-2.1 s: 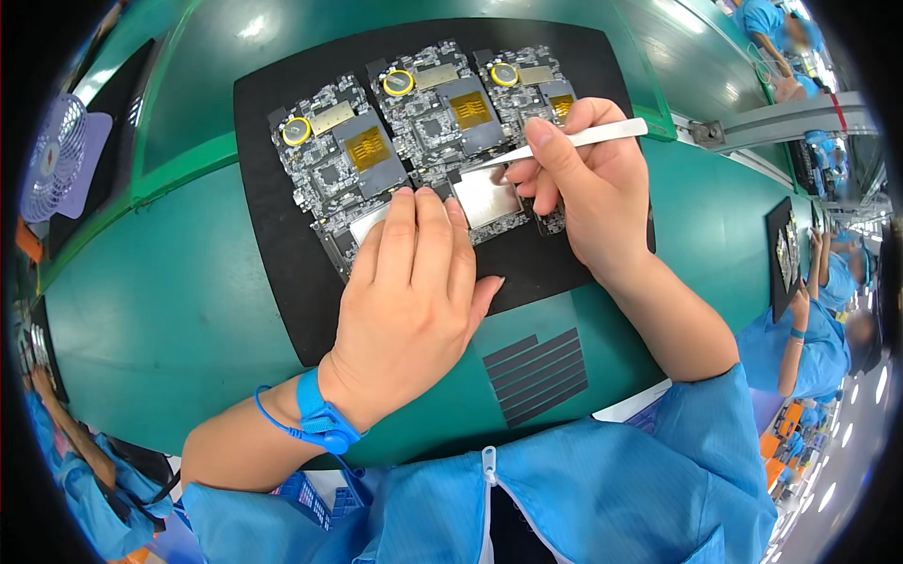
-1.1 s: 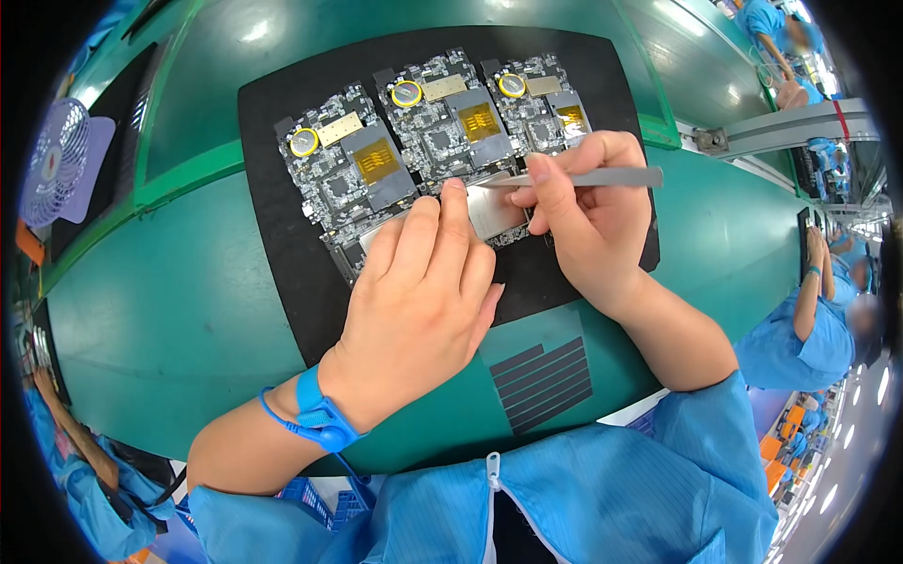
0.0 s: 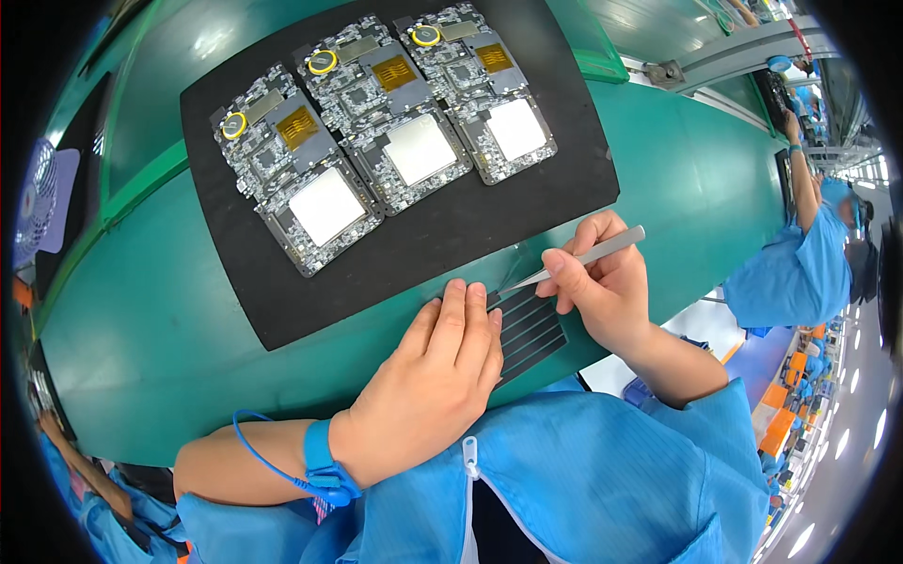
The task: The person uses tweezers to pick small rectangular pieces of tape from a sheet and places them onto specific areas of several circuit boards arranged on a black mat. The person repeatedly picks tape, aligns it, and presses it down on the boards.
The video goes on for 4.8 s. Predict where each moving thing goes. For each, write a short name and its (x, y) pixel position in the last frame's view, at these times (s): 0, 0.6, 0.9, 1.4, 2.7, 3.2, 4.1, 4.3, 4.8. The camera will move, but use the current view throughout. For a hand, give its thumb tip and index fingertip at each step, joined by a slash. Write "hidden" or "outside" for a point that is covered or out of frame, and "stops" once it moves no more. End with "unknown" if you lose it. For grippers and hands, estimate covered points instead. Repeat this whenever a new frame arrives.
metal tweezers: (576, 262) (579, 259) (456, 107) (380, 132) (378, 146) (374, 185) (644, 136) (657, 189) (763, 236)
black mat with three circuit boards: (395, 144) (395, 144) (395, 144) (395, 144) (395, 144) (395, 144) (395, 132) (430, 154) (675, 180)
small black tape piece: (494, 298) (490, 302) (341, 168) (278, 204) (292, 198) (271, 209) hidden hidden hidden
left hand: (486, 377)/(486, 318) (488, 376)/(486, 317) (393, 302)/(363, 226) (375, 305)/(330, 249) (377, 303)/(338, 255) (380, 303)/(332, 246) (192, 229)/(200, 227) (198, 197)/(179, 238) (666, 214)/(653, 176)
right hand: (553, 258)/(574, 249) (566, 241)/(589, 233) (434, 89)/(466, 86) (344, 122)/(381, 106) (348, 144)/(385, 120) (342, 196)/(374, 174) (626, 137)/(608, 131) (639, 182)/(630, 166) (749, 231)/(755, 226)

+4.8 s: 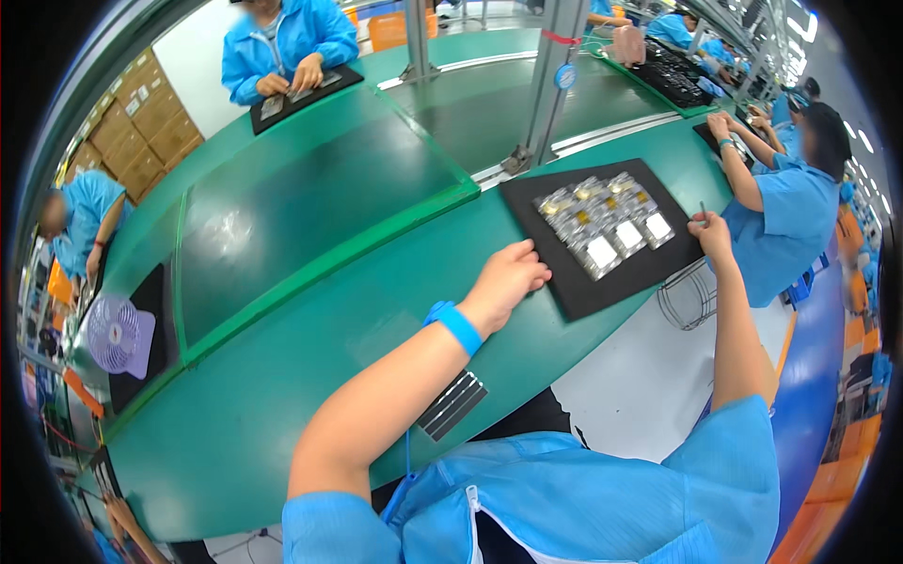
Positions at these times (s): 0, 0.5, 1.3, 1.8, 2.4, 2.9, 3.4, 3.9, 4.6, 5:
metal tweezers: (705, 220) (576, 288) (650, 214) (632, 216) (871, 340) (753, 255) (626, 207) (474, 328) stops
black mat with three circuit boards: (607, 233) (659, 169) stops
left hand: (541, 272)/(532, 251) (437, 429)/(445, 383) (432, 419)/(444, 375) (430, 414)/(442, 372) (429, 414)/(442, 372) (442, 414)/(448, 373) (443, 412)/(450, 368) (450, 429)/(447, 377) (451, 431)/(448, 376) unknown
right hand: (691, 227)/(695, 218) (564, 291)/(564, 257) (641, 199)/(649, 195) (630, 206)/(635, 200) unknown

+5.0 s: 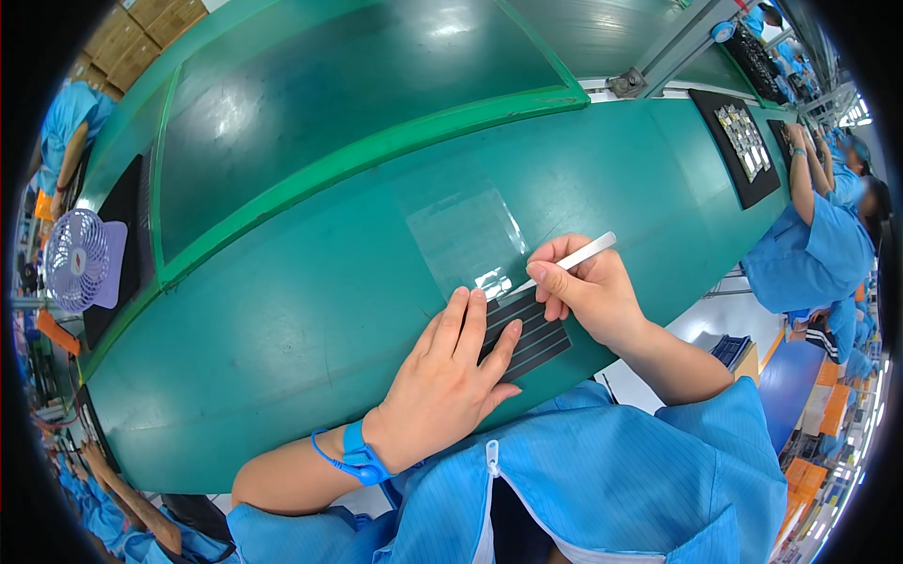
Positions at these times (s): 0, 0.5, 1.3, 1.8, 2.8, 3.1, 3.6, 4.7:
metal tweezers: (560, 266) (571, 236) (559, 135) (570, 132) (573, 126) (574, 128) (570, 128) (578, 124)
small black tape piece: (494, 303) (508, 275) (513, 144) (525, 135) (525, 132) (523, 136) (519, 140) (529, 132)
right hand: (535, 265)/(537, 265) (562, 216)/(562, 213) (569, 114)/(562, 127) (572, 110)/(574, 128) (578, 105)/(577, 120) (574, 106)/(577, 124) (571, 107)/(576, 125) (577, 103)/(577, 116)

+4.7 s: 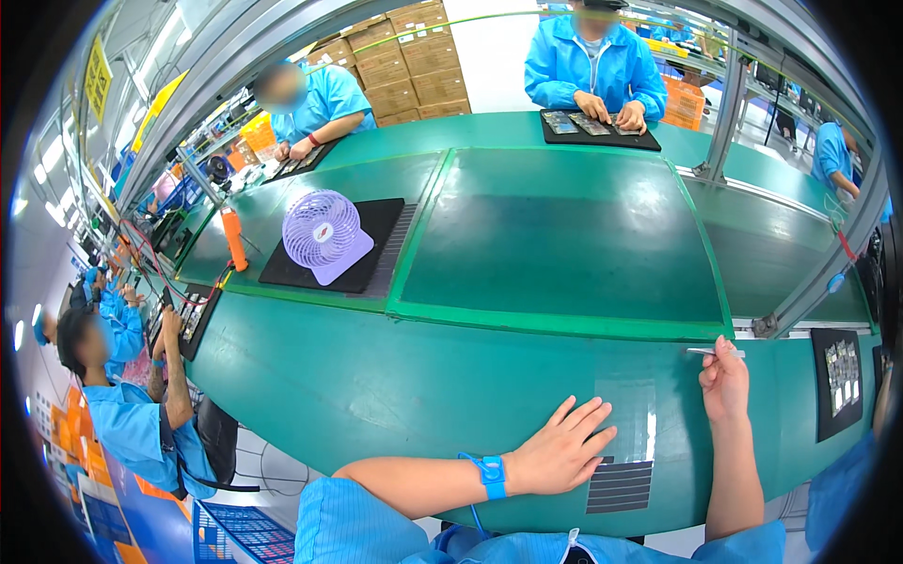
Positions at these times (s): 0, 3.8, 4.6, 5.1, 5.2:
small black tape piece: (687, 350) (702, 344) (704, 342) stops
right hand: (724, 336)/(721, 346) (740, 333)/(735, 346) (741, 333)/(736, 341) stops

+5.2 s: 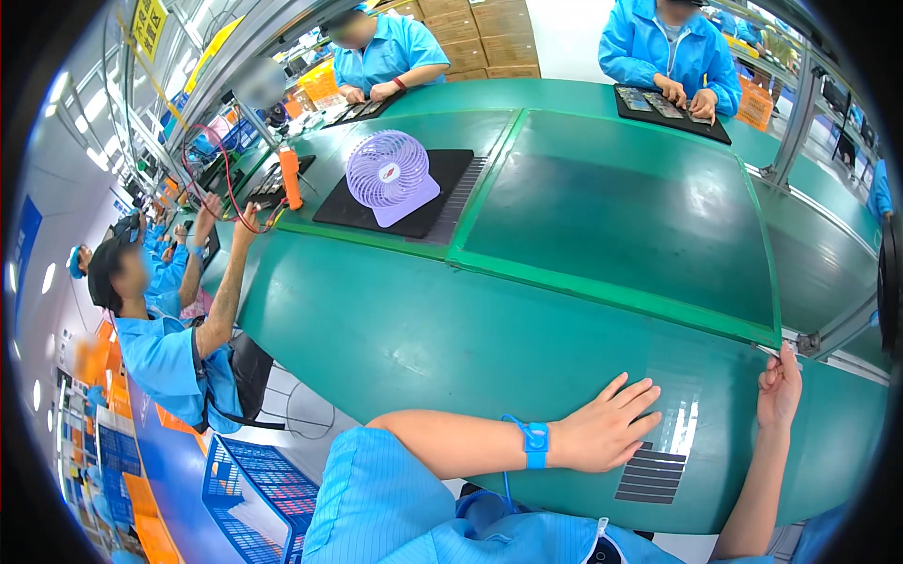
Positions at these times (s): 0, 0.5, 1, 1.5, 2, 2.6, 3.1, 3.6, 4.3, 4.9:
metal tweezers: (779, 357) (778, 358) (777, 357) (791, 356) (782, 356) (768, 349) (740, 352) (739, 354) (741, 359) (743, 364)
black mat with three circuit boards: (672, 114) (672, 114) (672, 114) (672, 114) (641, 198) (648, 331) (637, 334) stops
small black tape piece: (755, 345) (754, 345) (752, 344) (769, 336) (753, 339) (724, 344) (695, 352) (694, 354) (693, 354) (699, 349)
right hand: (789, 344)/(782, 349) (787, 350)/(780, 350) (789, 344)/(782, 357) (801, 344)/(795, 353) (793, 342)/(787, 352) (769, 335)/(768, 346) (742, 337)/(746, 346) (740, 339)/(746, 348) unknown

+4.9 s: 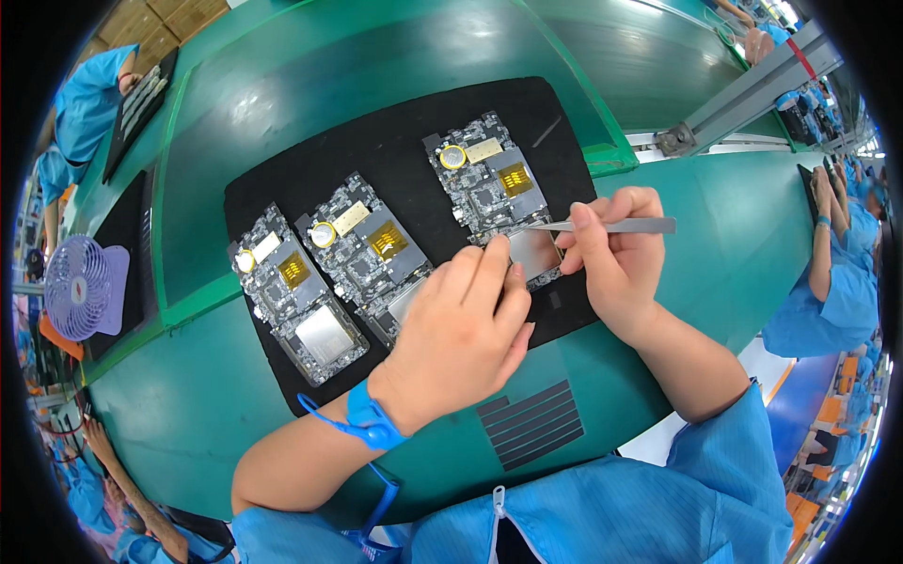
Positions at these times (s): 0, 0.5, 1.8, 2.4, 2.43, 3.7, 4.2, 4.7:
metal tweezers: (593, 226) (579, 244) (578, 374) (528, 270) (512, 255) (460, 253) (462, 251) (470, 284)
small black tape piece: hidden hidden (501, 397) (443, 316) (429, 307) (401, 304) stops
left hand: (513, 330)/(517, 275) (512, 328)/(514, 272) (489, 443)/(496, 411) (467, 434)/(458, 394) (458, 422)/(443, 379) (431, 381)/(400, 338) (433, 384)/(406, 341) (427, 378)/(405, 337)
right hand: (577, 213)/(603, 209) (552, 240)/(581, 233) (558, 369)/(579, 363) (512, 256)/(537, 245) (491, 242)/(518, 231) (438, 244)/(464, 231) (443, 236)/(470, 234) (439, 282)/(470, 263)

